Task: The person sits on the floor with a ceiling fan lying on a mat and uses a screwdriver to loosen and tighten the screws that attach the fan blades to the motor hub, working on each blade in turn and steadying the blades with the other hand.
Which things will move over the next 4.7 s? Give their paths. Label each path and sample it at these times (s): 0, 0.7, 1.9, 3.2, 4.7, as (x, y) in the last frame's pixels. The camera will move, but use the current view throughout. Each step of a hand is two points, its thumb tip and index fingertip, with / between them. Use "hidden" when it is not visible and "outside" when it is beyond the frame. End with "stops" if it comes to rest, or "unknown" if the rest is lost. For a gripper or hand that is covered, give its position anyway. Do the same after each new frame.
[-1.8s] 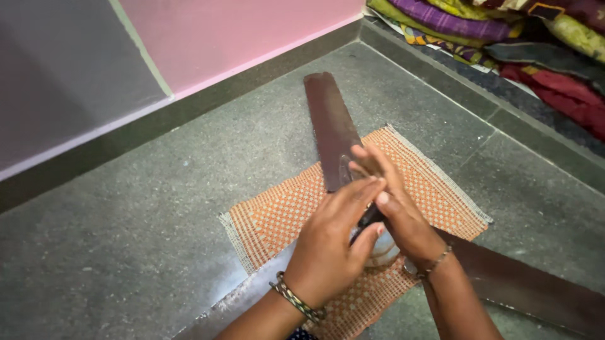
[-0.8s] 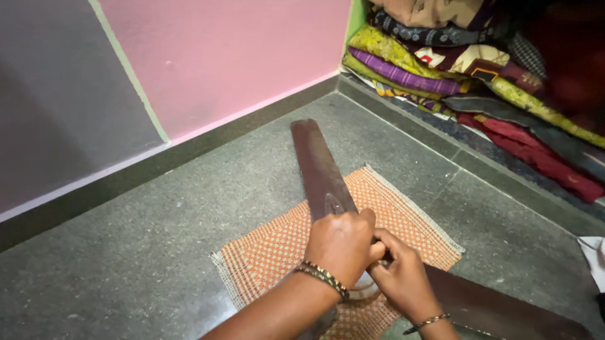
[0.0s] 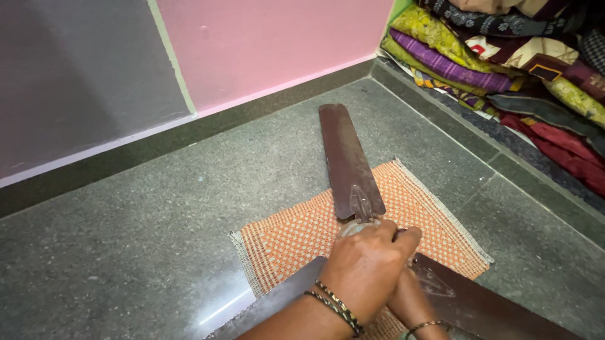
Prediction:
dark-handled screwdriver: (401, 234) (406, 236) (421, 249) (439, 269) (437, 267)
left hand: (396, 261)/(410, 237) (400, 259)/(414, 236) (406, 248)/(413, 221) (427, 266)/(421, 252) (444, 226)/(414, 239)
right hand: (373, 275)/(375, 262) (362, 265)/(362, 252) (399, 242)/(407, 227) (409, 265)/(408, 246) (419, 258)/(424, 242)

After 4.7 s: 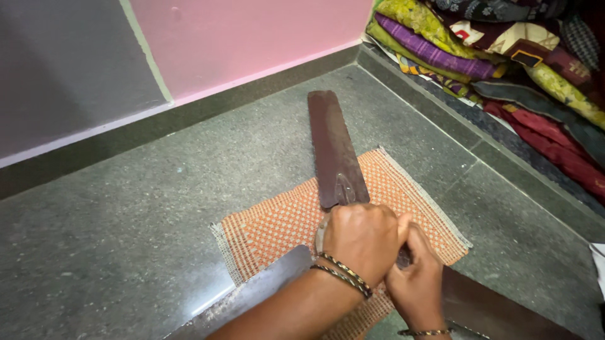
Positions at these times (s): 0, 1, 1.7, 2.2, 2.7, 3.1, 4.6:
dark-handled screwdriver: (403, 257) (401, 245) hidden hidden (388, 252) hidden hidden
left hand: (410, 217)/(381, 229) (377, 228)/(371, 218) (386, 244)/(383, 235) (383, 239)/(376, 224) (394, 219)/(364, 227) (382, 238)/(376, 226) (382, 233)/(376, 220)
right hand: (387, 248)/(392, 232) (370, 243)/(377, 228) (371, 250)/(379, 221) (366, 255)/(370, 239) (363, 249)/(371, 235) (367, 245)/(372, 216) (374, 243)/(376, 231)

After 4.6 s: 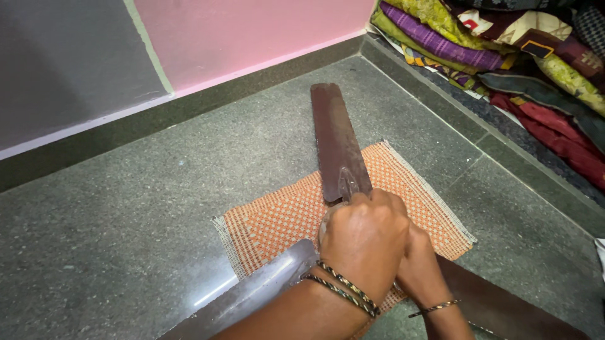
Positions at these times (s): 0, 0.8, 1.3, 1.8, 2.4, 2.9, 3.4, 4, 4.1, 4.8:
dark-handled screwdriver: hidden (389, 244) (404, 241) hidden hidden hidden hidden hidden hidden (412, 239)
left hand: (387, 226)/(381, 214) (371, 214)/(364, 213) (388, 224)/(384, 209) (384, 224)/(377, 209) (398, 232)/(394, 214) (396, 232)/(388, 213) (395, 228)/(391, 205) (404, 222)/(398, 213) (401, 219)/(394, 213) (394, 225)/(388, 211)
right hand: (378, 237)/(380, 225) (370, 238)/(369, 217) (379, 236)/(380, 217) (375, 236)/(381, 217) (380, 248)/(382, 233) (382, 232)/(392, 206) (386, 237)/(391, 207) (388, 232)/(393, 208) (383, 234)/(388, 208) (387, 235)/(391, 201)

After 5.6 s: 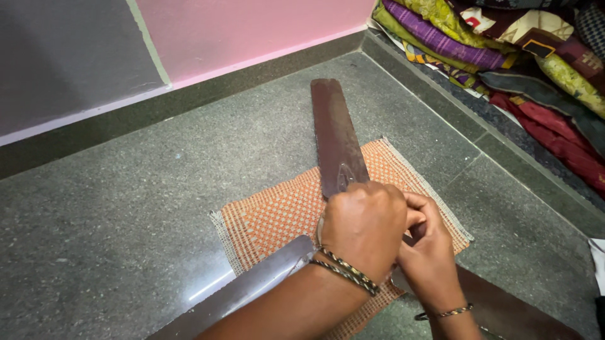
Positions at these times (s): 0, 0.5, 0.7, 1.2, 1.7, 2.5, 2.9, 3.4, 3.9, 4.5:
left hand: (414, 216)/(380, 211) (399, 228)/(394, 218) (393, 224)/(387, 216) (400, 232)/(397, 222) (393, 222)/(387, 212) (402, 221)/(396, 213) (409, 209)/(396, 204) (399, 224)/(400, 210) (422, 210)/(382, 209) (395, 226)/(397, 214)
right hand: (379, 231)/(396, 196) (379, 233)/(384, 215) (375, 245)/(380, 230) (387, 247)/(382, 232) (379, 241)/(378, 223) (380, 234)/(383, 210) (381, 229)/(396, 229) (384, 235)/(390, 209) (380, 242)/(381, 215) (382, 243)/(378, 210)

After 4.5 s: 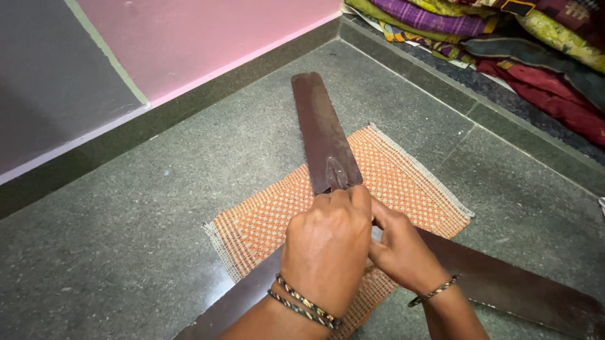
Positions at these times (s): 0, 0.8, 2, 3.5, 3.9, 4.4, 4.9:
dark-handled screwdriver: (372, 225) (339, 271) (341, 251) (329, 248) (326, 249) (330, 247) (331, 245)
left hand: (354, 221)/(353, 209) (286, 336)/(276, 264) (280, 339)/(280, 272) stops
right hand: (354, 237)/(347, 205) (363, 267)/(351, 256) (381, 258)/(355, 234) (359, 240)/(332, 218) (356, 242)/(333, 231) (356, 243)/(341, 233) (358, 244)/(337, 228)

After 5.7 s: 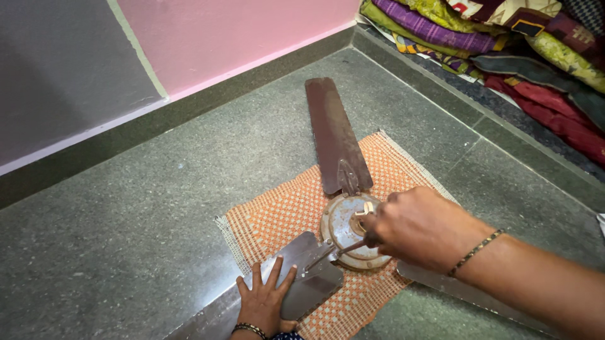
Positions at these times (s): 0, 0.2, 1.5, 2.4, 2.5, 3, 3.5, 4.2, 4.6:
right hand: (385, 241)/(389, 229) (390, 234)/(377, 219) (383, 229)/(371, 219) (380, 229)/(369, 216) (380, 229)/(369, 217) (381, 231)/(371, 216) (379, 226)/(369, 215) (369, 231)/(373, 210) (375, 222)/(373, 210)

